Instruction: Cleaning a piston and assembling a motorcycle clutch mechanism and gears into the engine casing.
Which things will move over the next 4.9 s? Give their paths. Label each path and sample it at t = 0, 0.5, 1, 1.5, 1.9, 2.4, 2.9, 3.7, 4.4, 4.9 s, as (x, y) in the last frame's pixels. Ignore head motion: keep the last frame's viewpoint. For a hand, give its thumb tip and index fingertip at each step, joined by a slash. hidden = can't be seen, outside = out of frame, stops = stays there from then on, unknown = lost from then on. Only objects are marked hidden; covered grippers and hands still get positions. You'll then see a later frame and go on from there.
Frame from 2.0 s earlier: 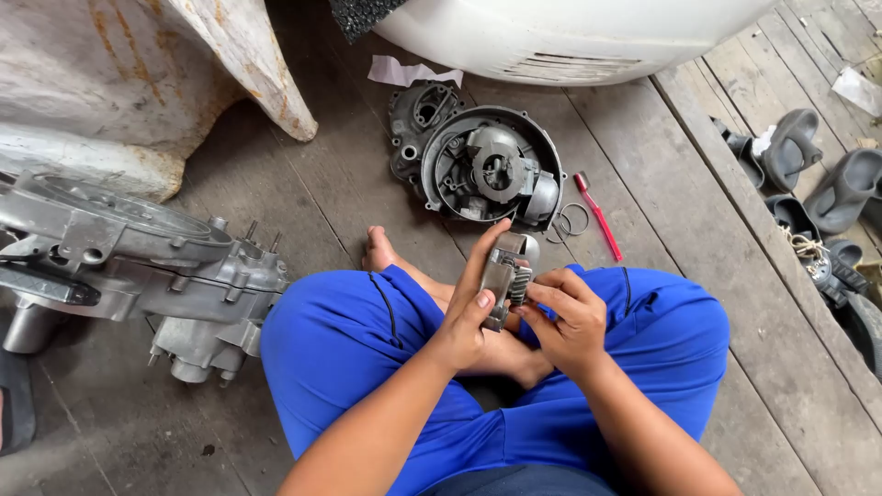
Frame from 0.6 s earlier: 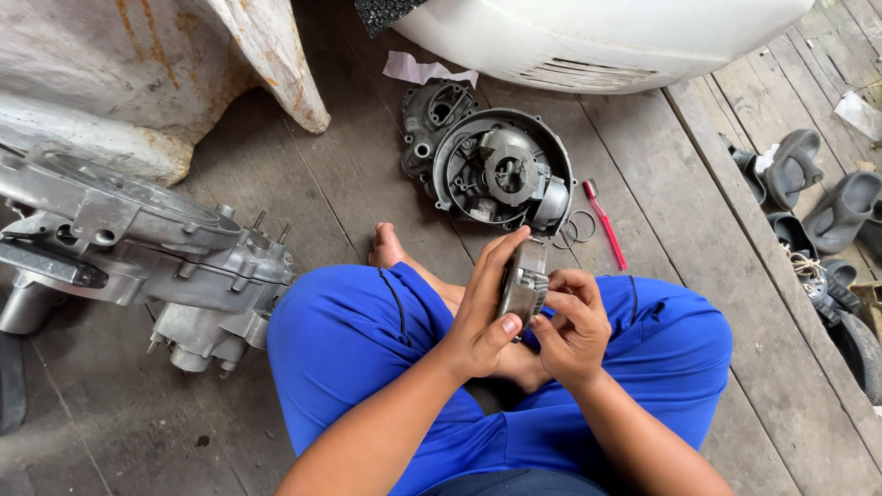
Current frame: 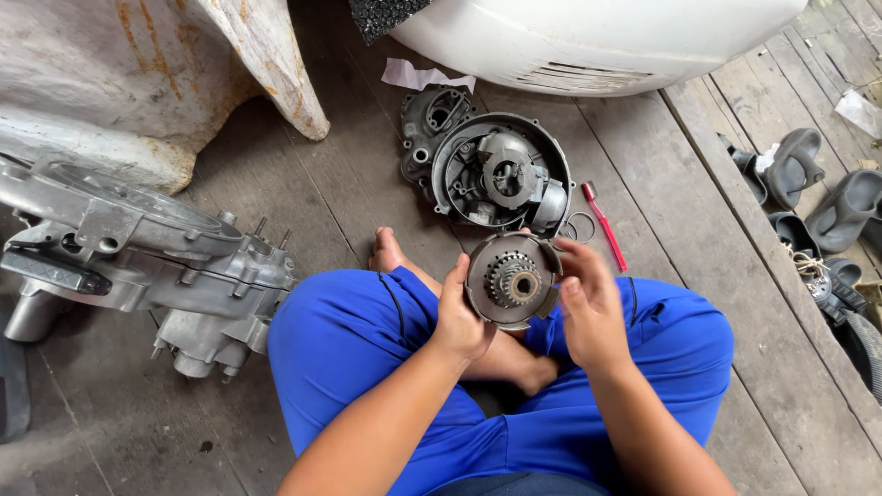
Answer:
clutch basket with centre gear: (514, 281) (523, 269) (354, 183) (353, 194) (366, 201) (369, 199) (376, 200) stops
grey tabbed clutch plate: (509, 179) (509, 179) (509, 179) (511, 172) (498, 196) (404, 209) (373, 197) stops
left hand: (467, 244)/(505, 234) (504, 260)/(505, 248) (330, 176)/(322, 163) (333, 186)/(333, 175) (345, 193)/(349, 185) (354, 175)/(359, 177) (349, 197)/(349, 192) (341, 198)/(340, 195) (344, 195)/(348, 190) (351, 197)/(352, 190)
right hand: (566, 277)/(557, 239) (533, 275)/(539, 251) (512, 260)/(517, 238) (535, 188)/(537, 187) (526, 197)/(526, 192) (433, 220)/(433, 218) (401, 201)/(405, 196) (402, 227)/(407, 224) (399, 222)/(401, 223) (404, 216)/(403, 221)

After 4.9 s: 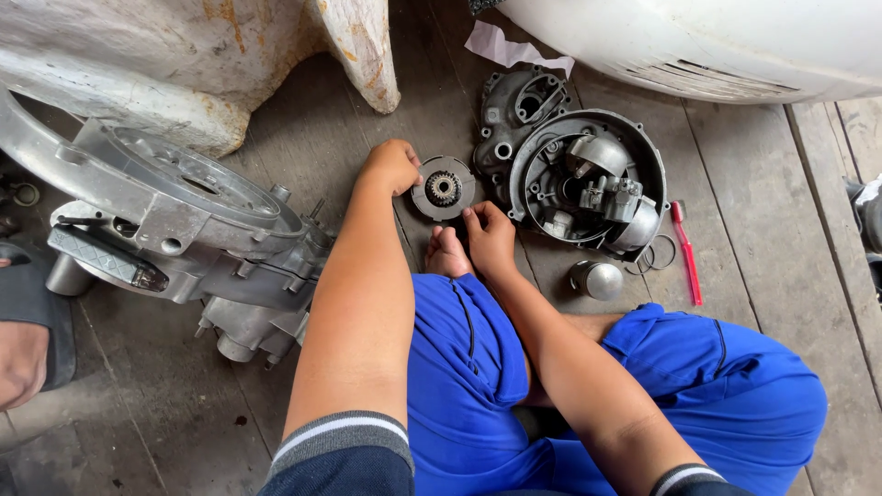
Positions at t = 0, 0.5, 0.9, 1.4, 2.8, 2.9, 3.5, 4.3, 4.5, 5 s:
metal piston: (597, 278) (597, 278) (597, 278) (597, 278) (597, 278) (597, 278) (685, 361) (655, 328) (645, 304) (617, 294)
red toothbrush: (686, 252) (686, 252) (686, 252) (686, 252) (686, 252) (686, 252) (686, 252) (676, 253) (687, 245) (713, 289)
left hand: (414, 182)/(415, 174) (410, 175)/(413, 174) (405, 170)/(411, 174) (401, 174)/(409, 176) (565, 280)/(572, 242) (598, 306)/(615, 278) (698, 414)/(720, 341) (689, 365)/(684, 301) (681, 335)/(675, 283) (644, 272)/(643, 275)
right hand: (469, 213)/(466, 218) (468, 212)/(468, 217) (469, 210)/(473, 219) (466, 215)/(470, 219) (752, 234)/(751, 231) (752, 236)/(751, 234) (733, 233)/(730, 226) (670, 271)/(685, 266) (684, 267)/(690, 256) (695, 307)/(687, 295)

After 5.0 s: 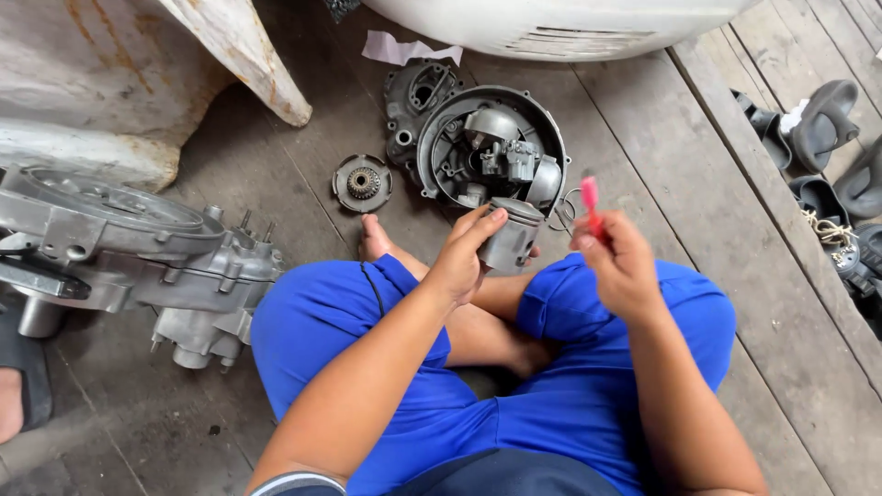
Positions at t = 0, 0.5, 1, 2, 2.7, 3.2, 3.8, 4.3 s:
metal piston: (510, 234) (517, 242) (518, 248) (508, 236) (486, 317) (379, 402) (357, 420) (357, 405)
red toothbrush: (593, 214) (569, 235) (580, 234) (561, 230) (547, 291) (441, 373) (423, 355) (414, 369)
left hand: (511, 205)/(521, 210) (523, 216)/(525, 206) (507, 218)/(540, 211) (534, 235)/(534, 209) (505, 338)/(497, 279) (387, 443)/(362, 381) (348, 478)/(337, 385) (351, 461)/(341, 379)
right hand: (584, 233)/(577, 225) (573, 229)/(557, 234) (589, 230)/(566, 224) (564, 223)/(557, 227) (553, 294)/(542, 276) (438, 371)/(447, 338) (418, 355)/(434, 314) (408, 368)/(423, 321)

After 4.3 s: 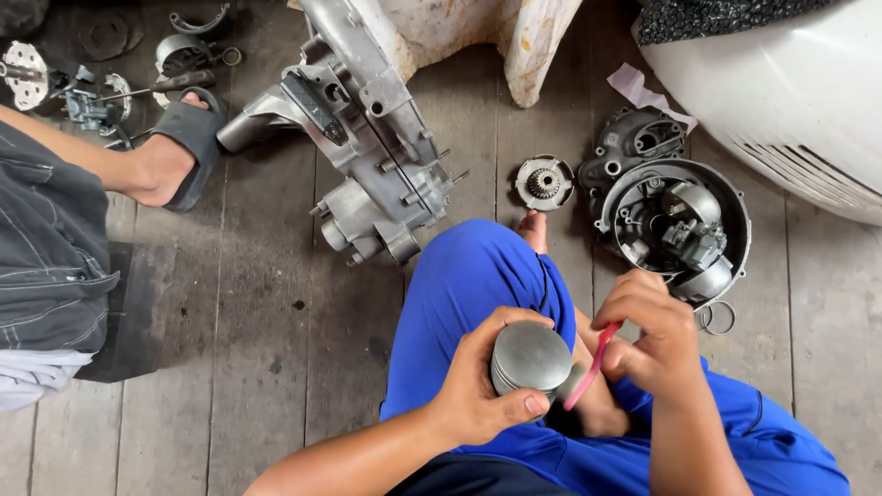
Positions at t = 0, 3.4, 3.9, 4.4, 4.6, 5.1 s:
metal piston: (531, 364) hidden hidden hidden (760, 415) (760, 415)
red toothbrush: (593, 365) hidden hidden hidden (818, 437) (859, 456)
steel clutch disc with inner teeth: hidden hidden (116, 71) (97, 80) (413, 253) (640, 313)
left hand: (547, 403)/(547, 333) (151, 120)/(118, 90) (87, 64)/(86, 57) (35, 97)/(60, 99) (380, 241)/(378, 227) (621, 291)/(634, 291)

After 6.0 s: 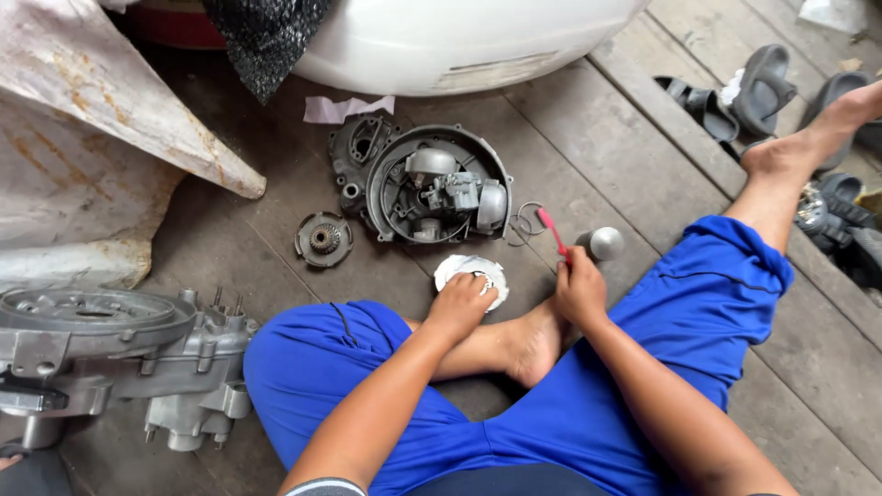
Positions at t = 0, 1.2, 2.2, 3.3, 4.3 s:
clutch basket with centre gear: (324, 240) (324, 240) (324, 240) (333, 250) (355, 266)
grey tabbed clutch plate: (324, 241) (324, 241) (324, 241) (336, 251) (356, 267)
red toothbrush: (557, 240) (554, 243) (537, 259) stops
steel clutch disc with inner teeth: (473, 282) (472, 285) (496, 286) stops
dark tabbed clutch ring: hidden (445, 283) (410, 287) stops
left hand: (487, 302)/(495, 297) (458, 315)/(451, 299) (390, 293)/(379, 277) (343, 285)/(323, 229) (352, 288)/(343, 240)
right hand: (562, 271)/(565, 261) (559, 270)/(561, 256) (515, 282)/(515, 281) (519, 282)/(518, 276) (519, 279)/(516, 271)

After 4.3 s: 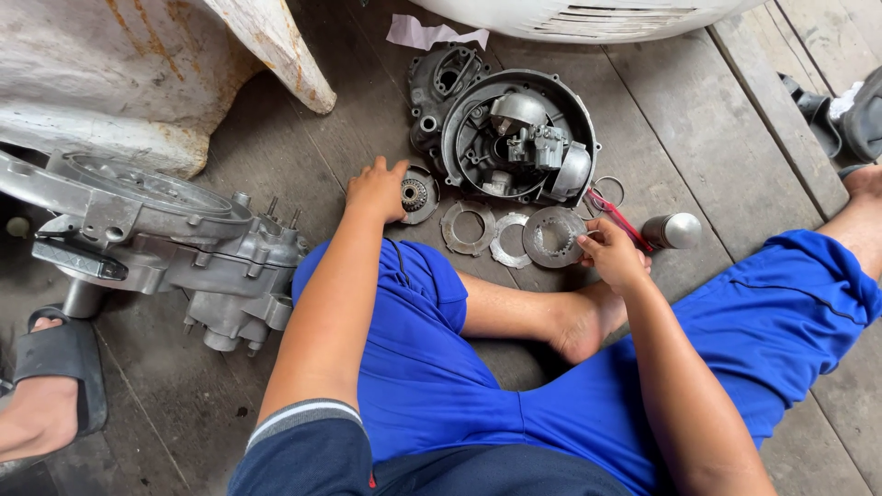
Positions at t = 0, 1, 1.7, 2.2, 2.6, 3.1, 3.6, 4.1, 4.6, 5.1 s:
steel clutch disc with inner teeth: (554, 237) (557, 233) (552, 232) (586, 239) (611, 232) (610, 223) (624, 201) (606, 178) (589, 158) (513, 227)
dark tabbed clutch ring: (469, 227) (469, 227) (469, 227) (469, 227) (469, 227) (466, 238) (464, 247) (467, 230) (488, 249) hidden
bright silver tabbed clutch rings: hidden hidden outside (335, 304) (556, 280) (558, 268) stops
left hand: (404, 217)/(401, 164) (346, 276)/(333, 234) outside unknown
right hand: (581, 237)/(580, 228) (581, 232)/(584, 224) (582, 235)/(582, 226) (616, 229)/(615, 227) (644, 230)/(641, 227) (642, 225)/(641, 220) (648, 223)/(649, 211) (640, 206)/(646, 198) (612, 196)/(620, 195) (567, 227)/(558, 244)

